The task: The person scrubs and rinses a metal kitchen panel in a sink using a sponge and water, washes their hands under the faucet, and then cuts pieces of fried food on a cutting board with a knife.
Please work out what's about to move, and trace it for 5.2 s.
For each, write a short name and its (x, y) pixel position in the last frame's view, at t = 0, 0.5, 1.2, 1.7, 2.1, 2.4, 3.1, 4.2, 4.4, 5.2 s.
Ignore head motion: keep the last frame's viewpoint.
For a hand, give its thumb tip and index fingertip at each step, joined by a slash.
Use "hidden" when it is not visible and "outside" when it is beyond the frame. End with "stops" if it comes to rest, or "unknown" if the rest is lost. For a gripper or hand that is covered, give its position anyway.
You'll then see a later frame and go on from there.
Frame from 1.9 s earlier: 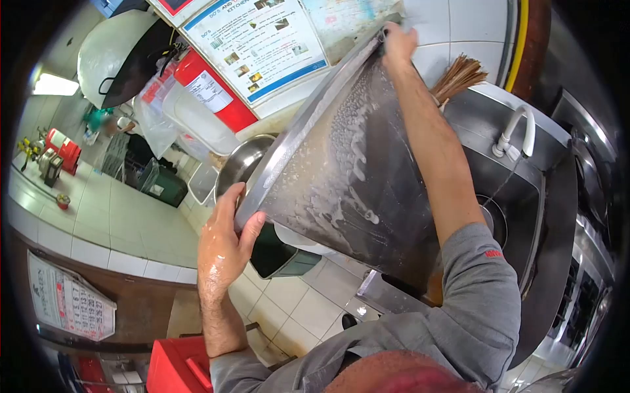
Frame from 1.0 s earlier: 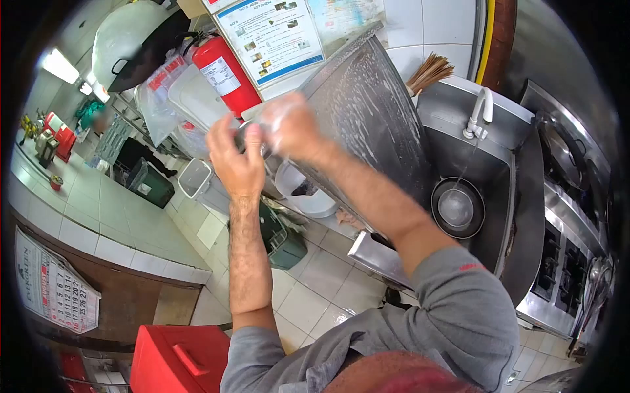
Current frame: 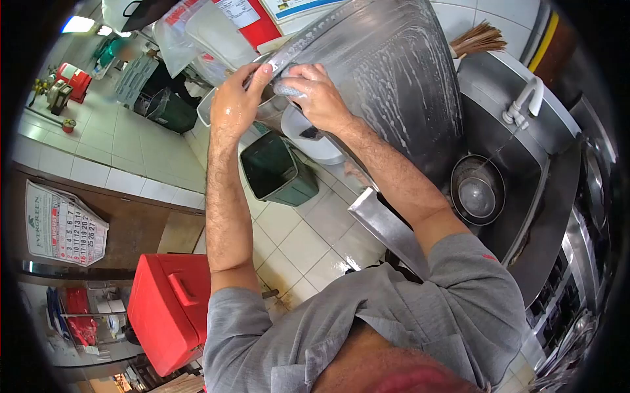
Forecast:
large stainless steel panel: (389, 98) (394, 99) (386, 100) (394, 86) (377, 85) (400, 84) (397, 87) (403, 103) (406, 96) (395, 85)
soapy green sponge: (288, 87) (341, 91) (436, 83) (439, 112) outside (319, 62) (302, 68) (435, 187) (417, 162) (428, 33)
left hand: (269, 66)/(258, 69) (274, 71)/(260, 73) (277, 69)/(260, 72) (276, 70)/(256, 75) (278, 70)/(259, 76) (273, 74)/(259, 79) (276, 72)/(264, 80) (281, 68)/(273, 86) (280, 69)/(271, 83) (276, 67)/(269, 82)
right hand: (296, 99)/(286, 86) (341, 109)/(339, 96) (432, 81)/(430, 81) (429, 101)/(432, 101) outside (317, 73)/(313, 55) (321, 72)/(308, 58) (434, 180)/(434, 179) (413, 163)/(420, 157) (421, 25)/(427, 28)

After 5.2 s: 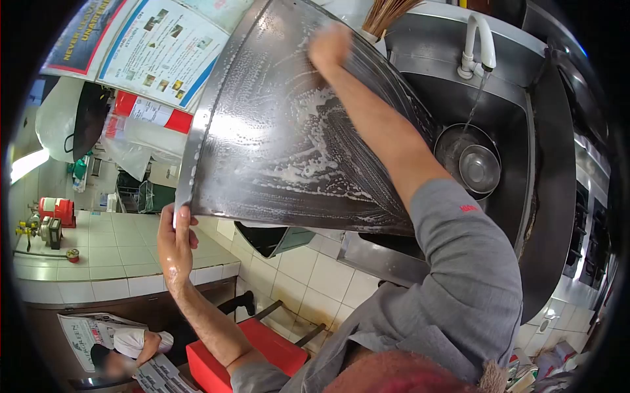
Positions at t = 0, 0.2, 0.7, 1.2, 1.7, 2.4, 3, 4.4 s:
large stainless steel panel: (310, 138) (304, 149) (310, 157) (289, 157) (283, 174) (323, 182) (336, 146) (334, 144)
soapy green sponge: (330, 35) (277, 11) (243, 178) outside (167, 226) (353, 218) (433, 182) (292, 34)
left hand: (182, 206)/(189, 213) (181, 208)/(189, 215) (181, 214)/(186, 214) (182, 208)/(184, 211) (132, 253)/(136, 231) (196, 207)/(184, 198) (198, 210)/(181, 207) (195, 217)/(177, 210)
right hand: (317, 30)/(326, 30) (262, 20)/(271, 14) (224, 186)/(219, 167) outside (170, 222)/(159, 210) (360, 220)/(343, 222) (428, 190)/(432, 187) (301, 48)/(296, 35)

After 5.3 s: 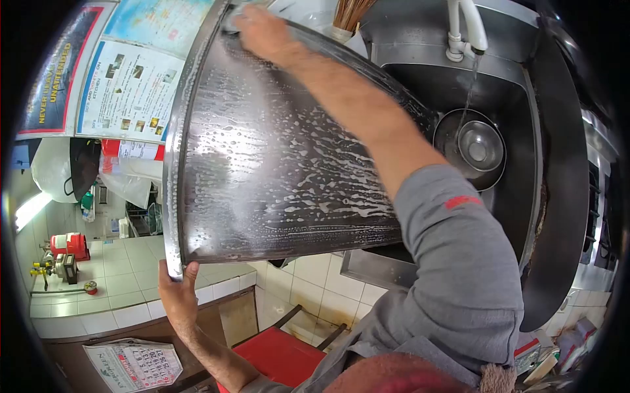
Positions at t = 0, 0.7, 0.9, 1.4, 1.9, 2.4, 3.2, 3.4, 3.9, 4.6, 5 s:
large stainless steel panel: (300, 157) (283, 160) (265, 189) (270, 217) (307, 151) (319, 150) (314, 149) (310, 149) (320, 153) (316, 164) (290, 191)
soapy green sponge: (237, 20) (305, 28) (235, 10) (329, 192) (316, 41) (432, 119) (346, 74) (422, 156) (262, 135) (311, 131) (394, 212)
left hand: (195, 263)/(182, 263) (192, 260)/(180, 264) (191, 264)/(176, 265) (188, 265)/(174, 258) (190, 260)/(170, 254) (167, 266)/(143, 259) (189, 252)/(175, 250) (189, 252)/(174, 250) (188, 254)/(174, 252) (187, 252)/(173, 250) (186, 249)/(170, 243)
right hand: (252, 30)/(245, 25) (302, 36)/(302, 26) (232, 23)/(231, 14) (334, 205)/(328, 198) (327, 58)/(317, 47) (423, 125)/(426, 124) (332, 82)/(333, 69) (414, 153)/(419, 147) (270, 148)/(265, 136) (313, 145)/(316, 126) (388, 203)/(391, 208)

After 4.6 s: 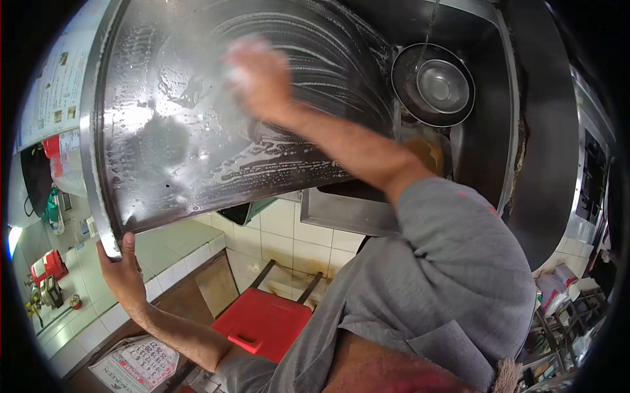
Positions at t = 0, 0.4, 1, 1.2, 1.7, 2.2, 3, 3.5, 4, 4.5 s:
large stainless steel panel: (251, 98) (219, 133) (168, 146) (173, 149) (162, 177) (157, 152) (151, 274) (173, 303) (185, 279) (213, 178)
soapy green sponge: (244, 65) (353, 148) (153, 0) outside (165, 134) outside (80, 195) (73, 296) (84, 278) (217, 161)
left hand: (127, 232)/(116, 234) (125, 228)/(111, 226) (121, 236)/(106, 236) (121, 236)/(107, 238) (122, 239)/(107, 235) (129, 247)/(110, 246) (101, 305)/(95, 283) (83, 302)/(76, 271) (77, 286)/(72, 267) (217, 163)/(214, 144)
right hand: (247, 80)/(249, 58) (345, 139)/(349, 144) (140, 13)/outside outside (146, 128)/(145, 106) (100, 18)/outside (87, 205)/(78, 185) (72, 312)/(56, 298) (69, 248)/(41, 236) (80, 152)/(74, 120)

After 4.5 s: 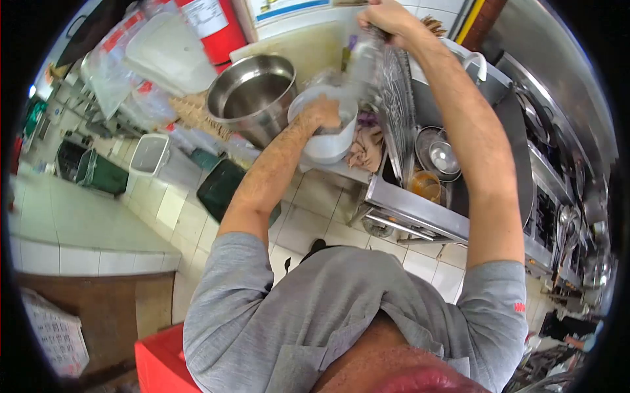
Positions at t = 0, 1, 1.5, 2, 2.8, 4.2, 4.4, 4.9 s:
large stainless steel panel: (392, 103) (493, 123) (497, 138) (495, 125) (498, 118) (494, 123) (494, 116) (521, 149)
soapy green sponge: (330, 120) (344, 94) (558, 93) (574, 157) (498, 28) (492, 52) (546, 115) (522, 91)
left hand: (335, 119)/(334, 108) (359, 96)/(357, 88) (556, 100)/(561, 91) (566, 150)/(573, 147) (497, 32)/(495, 31) (504, 51)/(491, 43) (558, 127)/(546, 100) (533, 104)/(520, 83)
right hand: (366, 15)/(366, 4) (577, 121)/(574, 117) (588, 117)/(579, 117) (584, 118)/(576, 118) (583, 108)/(573, 108) (560, 112)/(564, 107) (564, 116)/(567, 111) (585, 179)/(589, 166)

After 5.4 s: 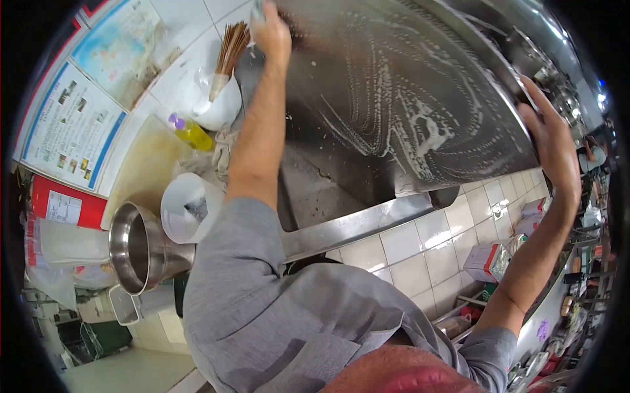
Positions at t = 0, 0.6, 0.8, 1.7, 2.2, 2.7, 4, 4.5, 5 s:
large stainless steel panel: (389, 98) (376, 98) (375, 85) (374, 79) (375, 96) (390, 106) (347, 70) (336, 64) (329, 71)
soapy green sponge: (260, 14) (276, 126) (279, 72) (277, 6) (292, 22) (277, 107) (297, 42) (347, 87) (358, 65)
left hand: (279, 9)/(266, 7) (274, 118)/(280, 116) (272, 65)/(274, 61) outside (287, 2)/(294, 4) (274, 97)/(274, 98) (299, 42)/(287, 41) (362, 86)/(332, 66) (378, 69)/(350, 44)
right hand: (521, 104)/(522, 79) (539, 117)/(545, 96) (528, 106)/(531, 86) (528, 108)/(528, 88) (534, 125)/(535, 111) (548, 139)/(555, 130) (445, 22)/(436, 5) (440, 21)/(432, 4) (437, 30)/(429, 10)

